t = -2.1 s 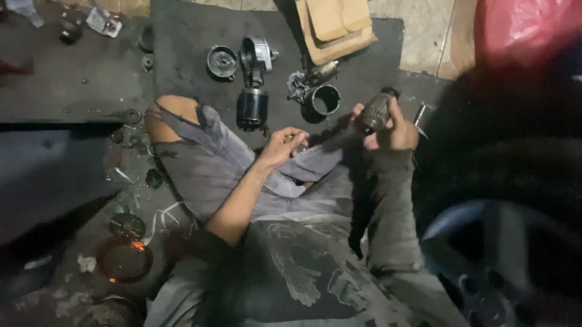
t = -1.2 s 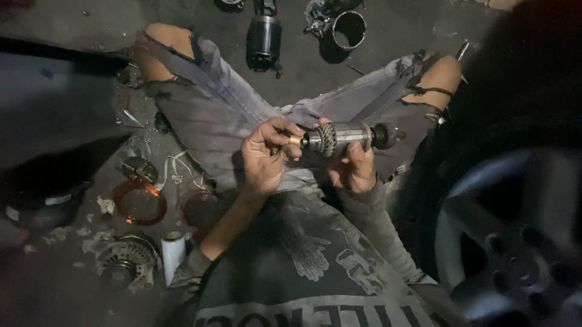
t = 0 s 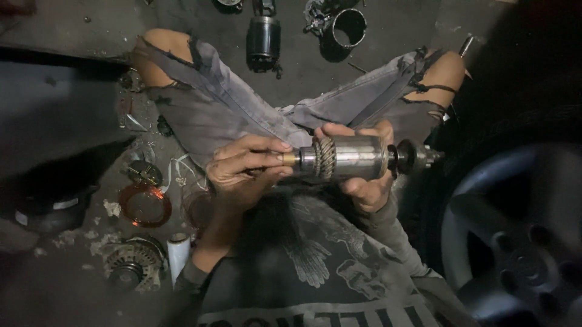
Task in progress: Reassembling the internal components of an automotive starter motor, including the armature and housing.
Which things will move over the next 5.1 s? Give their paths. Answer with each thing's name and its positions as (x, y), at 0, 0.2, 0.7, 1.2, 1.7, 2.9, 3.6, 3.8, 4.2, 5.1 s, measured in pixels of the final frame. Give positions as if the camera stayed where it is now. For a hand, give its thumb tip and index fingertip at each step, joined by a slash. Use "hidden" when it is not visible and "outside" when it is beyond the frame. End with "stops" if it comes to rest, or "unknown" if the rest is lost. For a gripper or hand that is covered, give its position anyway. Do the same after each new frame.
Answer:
starter motor armature: (355, 157) (351, 161) (341, 159) (334, 154) (332, 152) (334, 198) (328, 192) (323, 184) (324, 177) (303, 80)
small brass bushing: (288, 159) (281, 159) (277, 156) (275, 156) hidden (355, 244) (346, 235) (335, 227) (335, 223) hidden
left hand: (292, 169)/(283, 161) (288, 168)/(278, 163) (284, 157)/(280, 147) (284, 158)/(279, 149) (295, 183)/(284, 153) (308, 147)/(325, 144) (302, 143)/(314, 141) (302, 138)/(311, 142) (311, 125)/(320, 135) (314, 97)/(306, 69)
right hand: (352, 185)/(368, 129) (340, 193)/(365, 129) (320, 188)/(350, 131) (311, 181)/(343, 132) (313, 168)/(319, 136) (354, 195)/(308, 198) (335, 193)/(302, 185) (320, 182)/(304, 168) (325, 171)/(305, 163) (348, 61)/(340, 10)

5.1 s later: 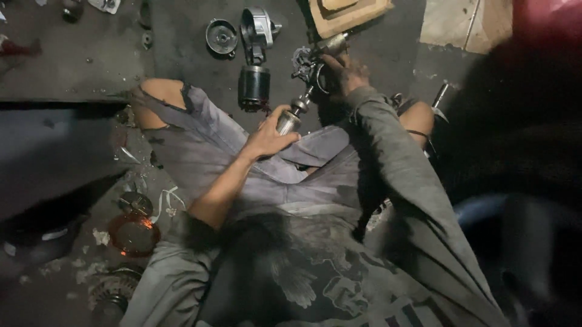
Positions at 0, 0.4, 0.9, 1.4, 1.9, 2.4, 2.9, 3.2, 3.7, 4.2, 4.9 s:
starter motor armature: (289, 122) (289, 123) (295, 117) (290, 120) (300, 111) (313, 101) (313, 103) (313, 100) (307, 100) (314, 96) (314, 93)
thin metal cylindrical sleeve: (327, 78) (326, 74) (326, 74) (330, 76) (353, 67) stops
claw hammer: (435, 116) (435, 116) (435, 116) (435, 116) (435, 116) (435, 116) (432, 123) (392, 86) (352, 89) (367, 79) (367, 80)
left hand: (299, 138)/(293, 111) (296, 136)/(292, 104) (301, 129)/(300, 100) (298, 137)/(300, 108) (301, 126)/(308, 96) (314, 116)/(318, 83) (318, 119)/(328, 79) (317, 115)/(331, 77) (315, 113)/(330, 76) (315, 110)/(323, 91) (323, 109)/(326, 88)
right hand: (333, 101)/(325, 57) (397, 74)/(384, 70) (423, 129)/(426, 132) (333, 89)/(317, 60) (407, 84)/(431, 72) (408, 140)/(422, 136) (426, 143)/(439, 143) (402, 124)/(410, 107) (368, 121)/(371, 107) (380, 116)/(384, 102) (375, 117)/(382, 100)

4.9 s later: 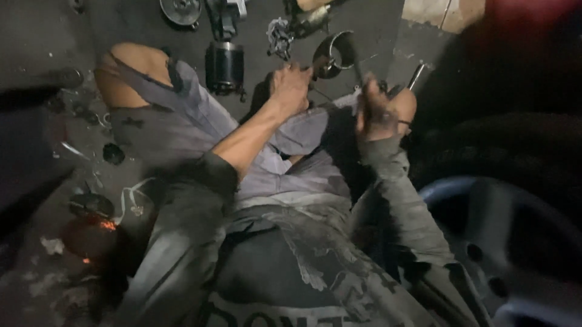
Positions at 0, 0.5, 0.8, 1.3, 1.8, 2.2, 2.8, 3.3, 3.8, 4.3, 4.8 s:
starter motor armature: (302, 85) (305, 81) (305, 86) (280, 120) (278, 141) (277, 131) (279, 90) (276, 103) (272, 100) stops
small brass bushing: hidden hidden hidden hidden (292, 179) (297, 161) (347, 132) (339, 118) (334, 113) (316, 102) (294, 107)
claw hammer: (358, 71) (356, 83) (436, 116) (419, 125) (406, 132) stops
left hand: (309, 101)/(312, 76) (303, 101)/(321, 58) (314, 107)/(308, 68) (291, 111)/(293, 113) (289, 138)/(283, 136) (285, 133)/(257, 129) (284, 103)/(279, 70) (278, 114)/(274, 76) (296, 184)/(286, 174) (294, 189)/(286, 174) (264, 111)/(261, 97)
right hand: (360, 107)/(368, 89) (367, 116)/(374, 100) (416, 124)/(431, 119) (402, 130)/(420, 126) (284, 180)/(295, 169) (295, 164)/(303, 162) (344, 134)/(354, 132) (335, 120)/(345, 117) (333, 114)/(340, 111) (310, 102)/(327, 100) (293, 106)/(295, 100)

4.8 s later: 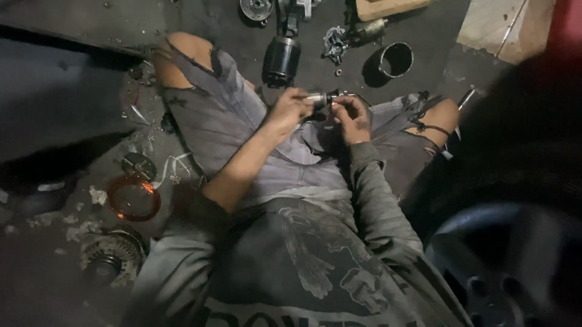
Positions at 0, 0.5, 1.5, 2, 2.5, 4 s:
black cylindrical field housing: (281, 62) (281, 62) (281, 62) (281, 62) (281, 62) (312, 214)
left hand: (306, 105)/(305, 93) (328, 93)/(322, 89) (137, 86)/(144, 80) (199, 149)/(198, 156) (179, 135)/(163, 141) (330, 241)/(326, 173)
right hand: (334, 104)/(336, 99) (338, 111)/(332, 100) (344, 89)/(346, 99) (358, 99)/(360, 108) (323, 90)/(337, 88) (333, 86)/(341, 88)

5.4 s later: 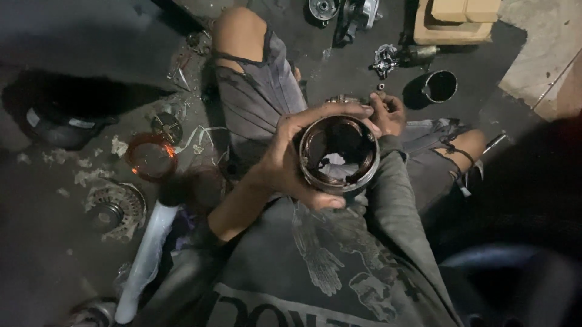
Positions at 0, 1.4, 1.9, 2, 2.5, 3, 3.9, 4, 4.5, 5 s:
black cylindrical field housing: (337, 155) (326, 71) (333, 58) stops
left hand: (340, 200)/(365, 111) (353, 53)/(328, 57) (316, 10)/outside (320, 15)/outside (345, 119)/(350, 95) (355, 107)/(360, 86) (362, 103)/(366, 91) (363, 102)/(365, 93) (364, 81)/(363, 76) outside/(310, 4)
right hand: (373, 95)/(378, 100) (371, 93)/(377, 97) (374, 87)/(379, 89) (373, 90)/(378, 91) (366, 94)/(373, 98) (356, 99)/(361, 98) (370, 96)/(369, 103) (369, 97)/(368, 103) (373, 79)/(368, 85) (398, 66)/(389, 70)

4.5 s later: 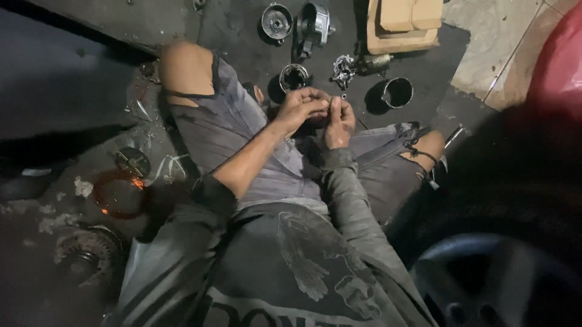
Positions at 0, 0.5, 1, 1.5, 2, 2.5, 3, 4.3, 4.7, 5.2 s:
round metal end cap: (276, 22) (279, 23) (285, 32) (326, 143) (320, 157) (320, 160) (318, 157) (320, 163) (319, 161) (317, 166)
left hand: (327, 101)/(326, 96) (270, 20)/(265, 27) (274, 33)/(264, 37) (320, 131)/(309, 134) (325, 136)/(320, 144) (326, 138)/(326, 143) (324, 138)/(327, 149) (326, 143)/(331, 145) (325, 141)/(331, 146) (326, 143)/(331, 150)
right hand: (335, 98)/(332, 103) (356, 86)/(349, 91) (360, 125)/(356, 115) (327, 142)/(331, 136) (314, 156)/(321, 152) (317, 161)/(321, 157) (327, 172)/(322, 159) (321, 168)/(321, 159) stops

